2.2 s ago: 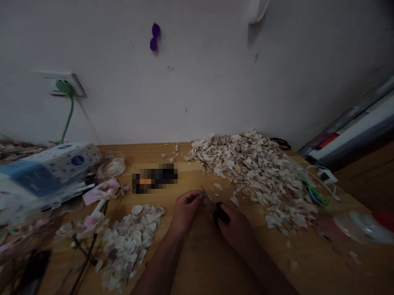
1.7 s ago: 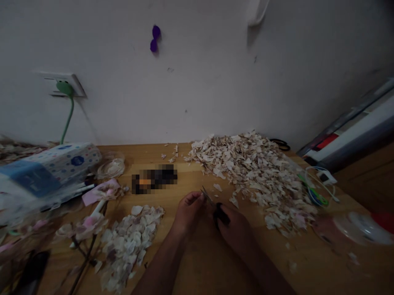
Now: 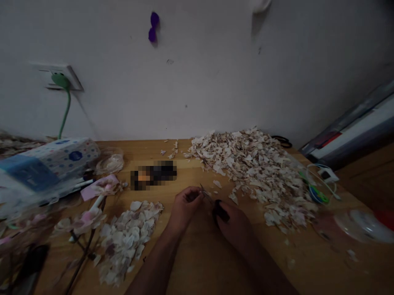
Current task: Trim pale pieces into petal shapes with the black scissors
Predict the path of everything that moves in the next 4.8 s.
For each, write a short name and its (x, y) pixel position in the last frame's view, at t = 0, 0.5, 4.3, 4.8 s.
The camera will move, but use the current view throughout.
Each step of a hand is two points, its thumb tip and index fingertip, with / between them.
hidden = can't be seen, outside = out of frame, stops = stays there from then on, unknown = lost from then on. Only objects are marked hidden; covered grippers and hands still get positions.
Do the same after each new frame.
black-handled scissors: (215, 206) (215, 206) hidden (212, 223)
small pale petal piece: (202, 193) (202, 192) (214, 208) (214, 209)
left hand: (206, 195)/(203, 191) (202, 193)/(201, 192) (225, 209)/(219, 220) (212, 217)/(215, 219)

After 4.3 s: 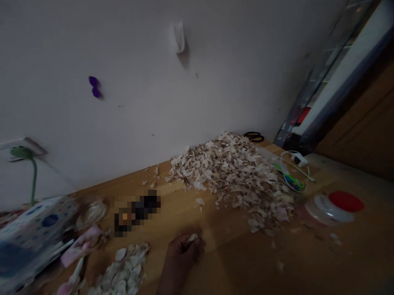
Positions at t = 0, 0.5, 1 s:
black-handled scissors: hidden (193, 257) (204, 243)
left hand: (203, 237)/(201, 248) (191, 250)/(196, 250) (193, 249)/(201, 249)

